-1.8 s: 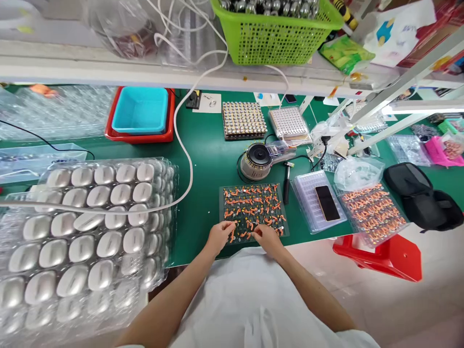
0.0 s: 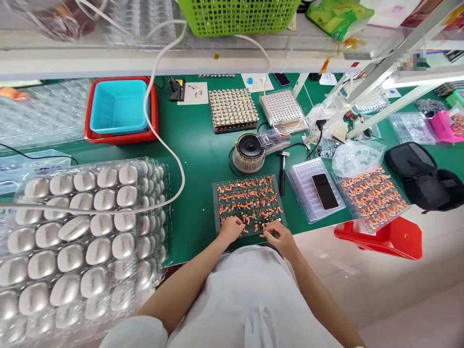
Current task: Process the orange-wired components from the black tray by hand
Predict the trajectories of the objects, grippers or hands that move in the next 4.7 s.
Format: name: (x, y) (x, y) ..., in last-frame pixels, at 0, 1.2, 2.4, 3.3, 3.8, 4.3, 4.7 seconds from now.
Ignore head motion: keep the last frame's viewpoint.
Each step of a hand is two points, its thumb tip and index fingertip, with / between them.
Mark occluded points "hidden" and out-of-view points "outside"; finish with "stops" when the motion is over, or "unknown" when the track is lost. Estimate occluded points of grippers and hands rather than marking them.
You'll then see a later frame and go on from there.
small orange-wired component: (265, 235) (243, 247) (262, 174) (203, 163) (205, 160) (192, 162) (186, 171)
left hand: (245, 226)/(244, 227) (241, 249)/(246, 237) (215, 205)/(215, 204) (200, 208)/(199, 207) (198, 216)/(202, 220) (186, 195)/(191, 201) (178, 175)/(184, 173)
right hand: (267, 232)/(266, 235) (245, 243)/(245, 250) (262, 157)/(257, 168) (202, 166)/(203, 166) (206, 159)/(206, 160) (191, 161)/(189, 161) (185, 170)/(179, 167)

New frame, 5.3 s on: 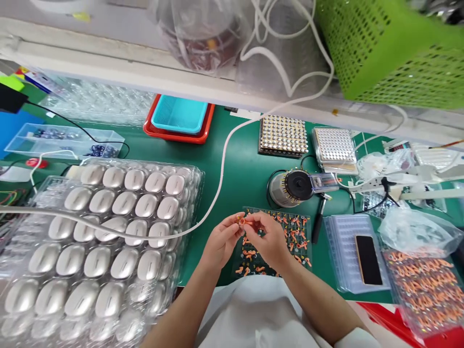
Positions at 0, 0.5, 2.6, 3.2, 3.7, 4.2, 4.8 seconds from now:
small orange-wired component: (241, 221) (249, 188) (245, 189) stops
black tweezers: hidden hidden (392, 191) (355, 253) (281, 268) (259, 199) (253, 189)
left hand: (238, 224)/(242, 216) (234, 240)/(232, 238) unknown
right hand: (249, 225)/(246, 222) (252, 192)/(250, 191) (396, 190)/(398, 189) (367, 262)/(364, 257) (276, 264)/(274, 262) (253, 200)/(251, 196) (250, 191)/(250, 188)

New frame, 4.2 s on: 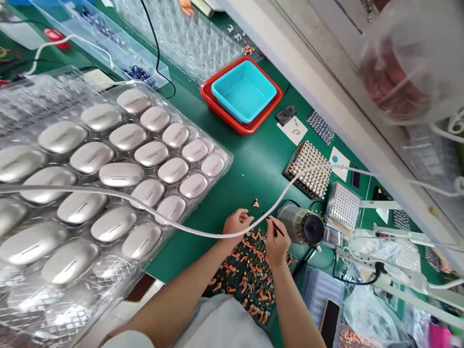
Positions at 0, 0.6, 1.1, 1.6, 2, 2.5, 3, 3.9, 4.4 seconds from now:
black tweezers: (276, 227) (270, 212) (265, 210) (263, 209) stops
left hand: (253, 218)/(250, 214) (255, 204)/(254, 208) (248, 203)/(249, 204) stops
right hand: (270, 225)/(268, 219) (266, 212)/(266, 208) (261, 210)/(262, 205) (259, 209)/(260, 203) (258, 208)/(259, 203) (258, 208)/(259, 203) stops

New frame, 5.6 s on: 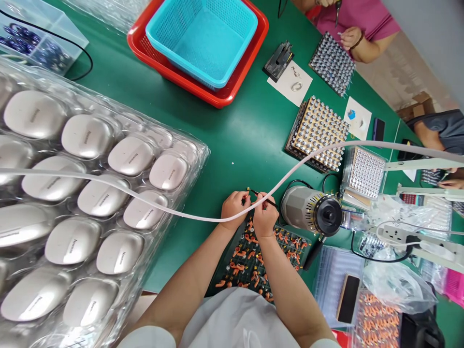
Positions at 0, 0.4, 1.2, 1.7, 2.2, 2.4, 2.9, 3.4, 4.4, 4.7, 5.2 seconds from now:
black tweezers: (262, 198) (263, 198) (263, 200) (262, 200) (263, 195) (263, 198) (263, 199) (263, 199) (259, 204) (256, 205) (255, 207)
right hand: (261, 197)/(259, 195) (261, 197)/(260, 194) (258, 199)/(257, 195) (258, 199)/(256, 194) (261, 195)/(259, 193) (258, 198)/(257, 194) (259, 198)/(259, 194) (258, 198)/(258, 193) (253, 201)/(253, 195) (251, 203)/(249, 197) (251, 207)/(248, 200)

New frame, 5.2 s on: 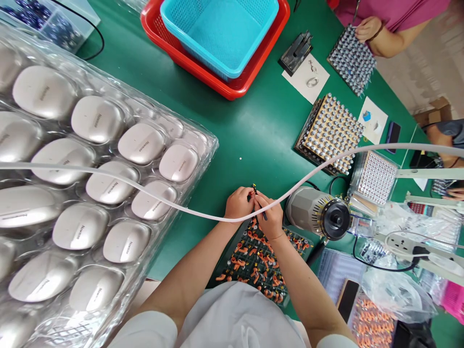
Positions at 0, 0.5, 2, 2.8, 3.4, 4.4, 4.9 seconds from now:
black tweezers: (261, 205) (264, 204) (269, 199) (271, 197) (273, 193) (278, 192) (277, 191)
right hand: (257, 204)/(254, 197) (260, 204)/(258, 197) (264, 199)/(264, 191) (266, 197)/(266, 190) (273, 192)/(271, 190) (276, 189)/(273, 189) (275, 189)/(273, 189)

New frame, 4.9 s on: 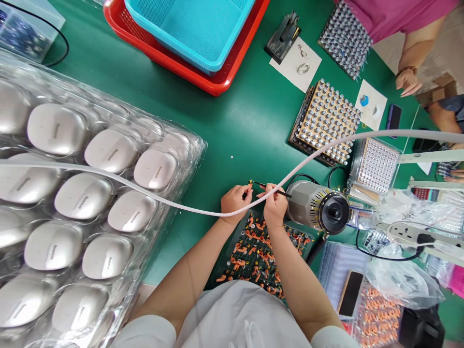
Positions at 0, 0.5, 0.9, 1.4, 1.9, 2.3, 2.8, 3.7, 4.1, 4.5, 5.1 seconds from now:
small orange-wired component: (251, 183) (251, 183) (251, 183) (251, 183) (251, 183) (251, 183) (251, 182) (251, 183) (251, 183) (255, 167) (255, 173)
black tweezers: (272, 189) (267, 197) (264, 199) (263, 200) (263, 200) (263, 200) (262, 202) (260, 202) (271, 200) (290, 245) (331, 319)
left hand: (250, 191)/(251, 187) (250, 191)/(251, 188) (250, 191)/(251, 189) (250, 190)/(251, 188) (250, 190)/(251, 188) (250, 190)/(251, 188) (250, 190)/(251, 188) (250, 191)/(251, 189) (251, 192)/(252, 188) (251, 175)/(254, 170) (238, 218)/(239, 207)
right hand: (270, 187)/(268, 186) (260, 196)/(258, 188) (258, 198)/(256, 191) (257, 198)/(256, 190) (257, 198)/(256, 190) (256, 199)/(255, 192) (256, 200)/(254, 193) (256, 201)/(254, 194) (266, 201)/(267, 192) (278, 240)/(278, 229) (321, 318)/(319, 300)

